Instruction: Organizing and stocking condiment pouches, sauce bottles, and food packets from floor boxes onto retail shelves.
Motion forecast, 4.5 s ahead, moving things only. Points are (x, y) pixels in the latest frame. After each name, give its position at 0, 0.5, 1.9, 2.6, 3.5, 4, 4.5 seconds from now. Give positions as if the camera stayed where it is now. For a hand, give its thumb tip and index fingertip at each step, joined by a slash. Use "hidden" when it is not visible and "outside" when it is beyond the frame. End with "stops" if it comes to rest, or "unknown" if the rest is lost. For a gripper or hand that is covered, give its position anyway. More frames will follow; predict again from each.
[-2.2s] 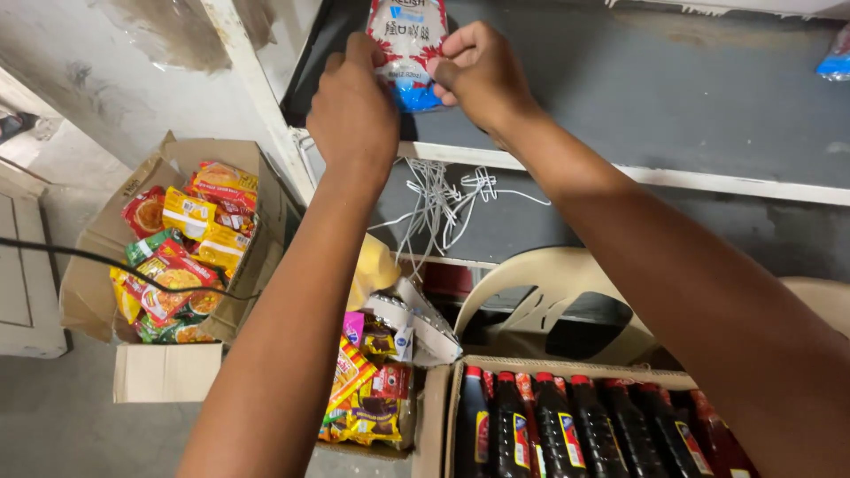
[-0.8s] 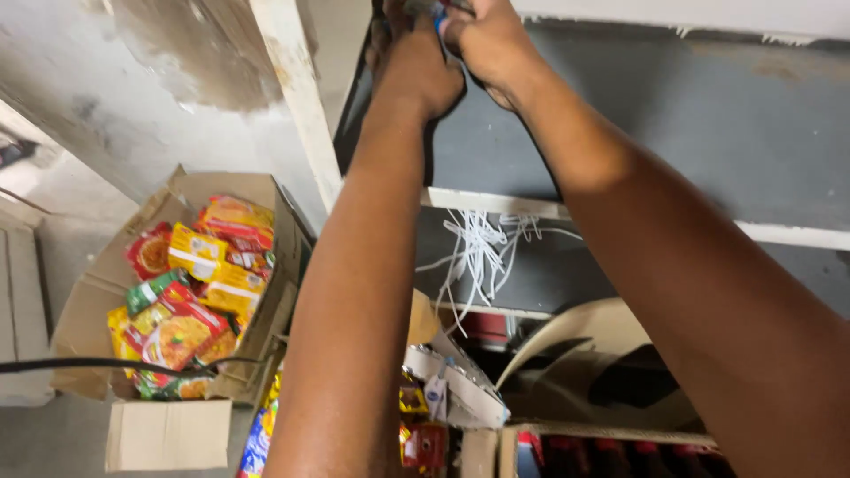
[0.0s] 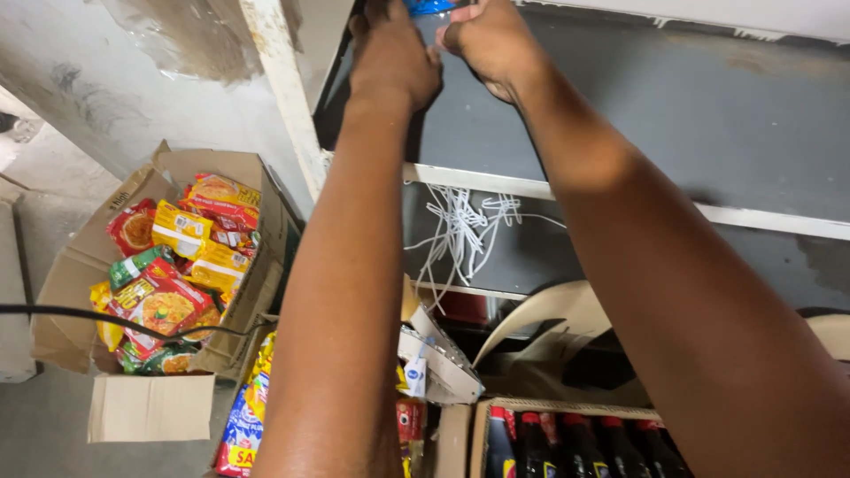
red, white and blue Relish noodle packet: (430, 5) outside stops
clear vermicelli packet with blue edge: hidden hidden outside outside outside outside (606, 28)
left hand: (434, 53)/outside (520, 114)/(507, 77) outside outside outside (803, 218)/(824, 160) (563, 95)/(580, 9)
right hand: (441, 34)/(447, 15) (591, 134)/(600, 93) outside outside outside outside (616, 65)/(628, 26)

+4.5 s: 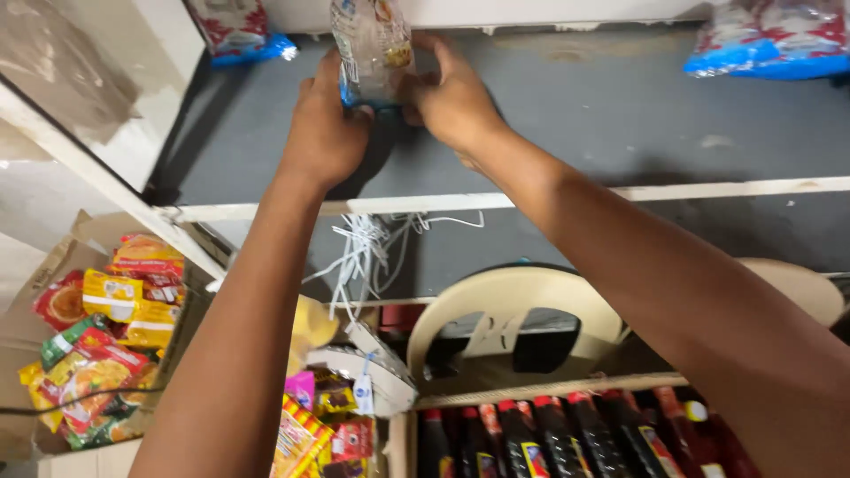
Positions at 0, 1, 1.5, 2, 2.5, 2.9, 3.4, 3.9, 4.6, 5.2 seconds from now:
clear vermicelli packet with blue edge: (375, 50) outside (311, 5) (323, 26) hidden hidden hidden hidden hidden hidden
left hand: (363, 112)/(342, 42) (298, 58)/(279, 5) (308, 69)/(283, 4) (312, 62)/(287, 25) unknown
right hand: (392, 79)/(402, 44) (334, 37)/(340, 17) (338, 40)/(340, 13) (354, 43)/(360, 23) unknown

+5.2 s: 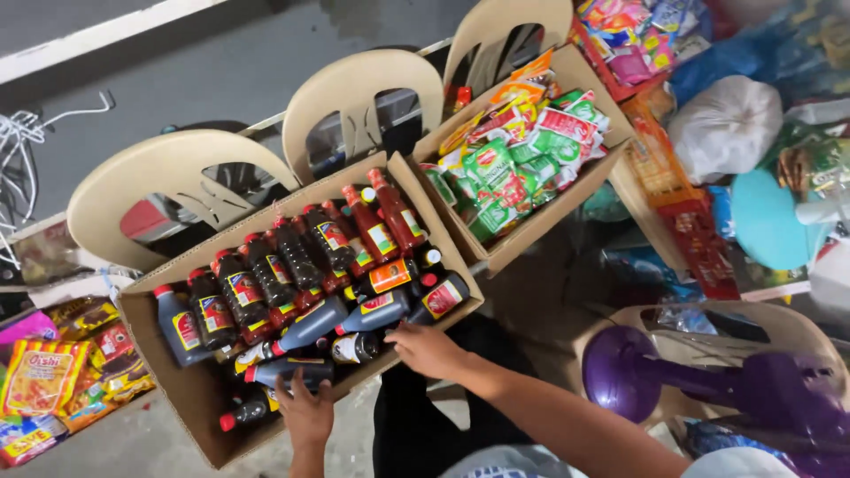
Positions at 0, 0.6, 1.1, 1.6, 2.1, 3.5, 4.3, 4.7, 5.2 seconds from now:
green Del Monte sauce pouch: (494, 173) (494, 173) (496, 142) (486, 148) (483, 175) (428, 158) hidden hidden hidden
left hand: (329, 382)/(298, 367) (444, 303)/(441, 288) (513, 175)/(496, 167) (497, 179)/(493, 187) (483, 212)/(468, 212) (297, 349)/(279, 351) (37, 367)/(26, 356) outside outside
right hand: (398, 348)/(388, 339) (502, 250)/(497, 243) (528, 169)/(524, 155) (530, 177)/(520, 161) (509, 197)/(500, 182) (307, 320)/(296, 313) (99, 359)/(92, 351) (110, 363)/(106, 354) (146, 354)/(145, 344)

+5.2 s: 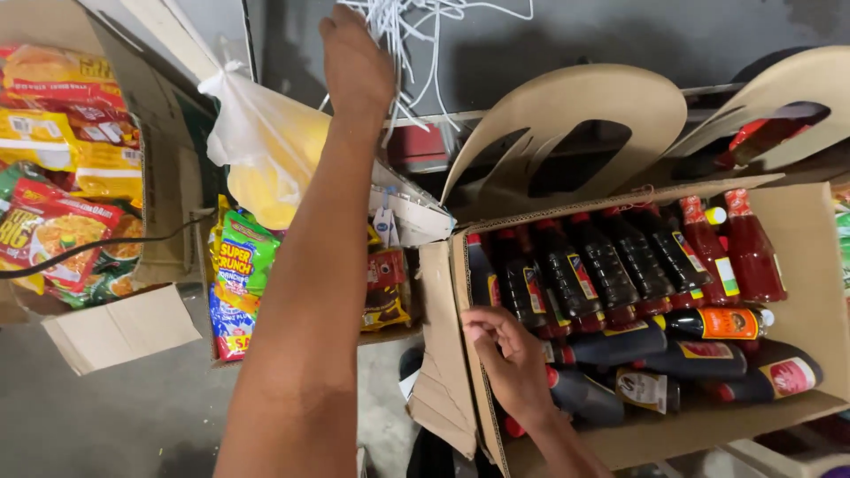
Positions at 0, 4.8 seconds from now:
left hand: (369, 51)/(358, 25) (381, 236)/(385, 226)
right hand: (474, 334)/(468, 319) (591, 48)/(589, 37)

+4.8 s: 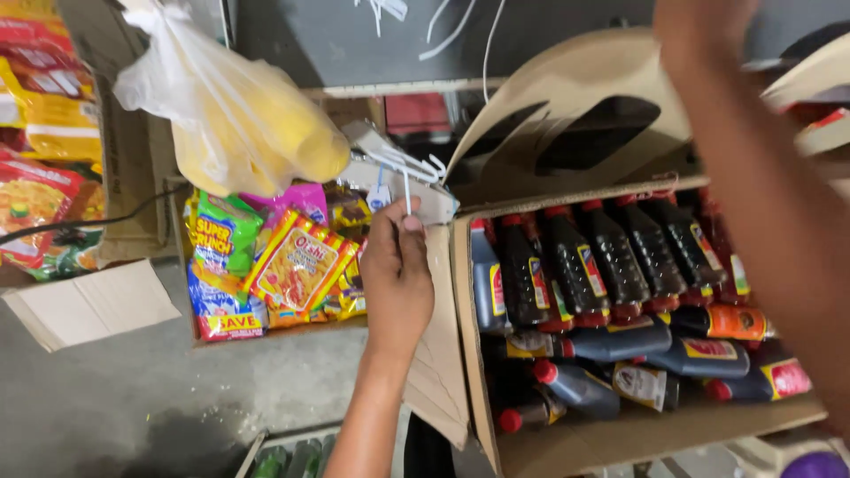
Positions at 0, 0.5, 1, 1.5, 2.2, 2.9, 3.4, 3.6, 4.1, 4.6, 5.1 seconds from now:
white wire display hook: (406, 183) (495, 262) outside outside outside outside outside outside outside outside outside
white wire display hook: hidden (647, 279) outside outside hidden hidden hidden hidden hidden hidden hidden
left hand: (410, 218)/(414, 205) (516, 301)/(513, 292) outside outside outside outside outside outside outside outside outside
right hand: outside (676, 235)/(686, 221) outside outside outside outside outside outside unknown

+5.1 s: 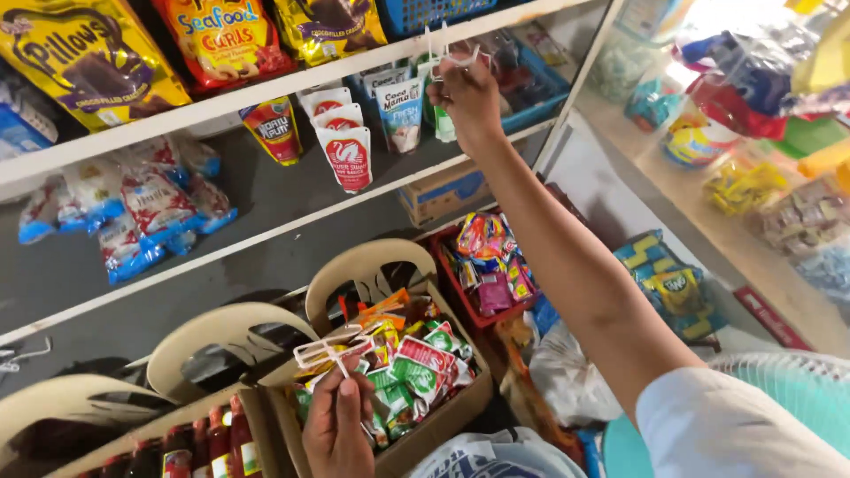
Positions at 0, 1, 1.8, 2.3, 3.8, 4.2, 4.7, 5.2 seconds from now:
white wire display hook: (337, 360) (383, 335) (381, 306) (356, 124) (356, 124) (363, 130) hidden hidden
white wire display hook: (449, 58) (455, 76) (430, 95) (430, 95) (430, 95) (430, 95) hidden hidden
left hand: (348, 392)/(352, 368) (393, 364)/(400, 350) (375, 316)/(396, 314) (350, 352)/(375, 345) (333, 409)/(352, 396) (326, 441)/(344, 430) (332, 471)/(349, 464) (374, 457)/(376, 453)
right hand: (445, 75)/(444, 74) (450, 97)/(453, 94) (388, 277)/(376, 263) (355, 126)/(353, 113) (368, 142)/(367, 130) (383, 302)/(382, 301) (446, 423)/(443, 416) (456, 409)/(457, 402)

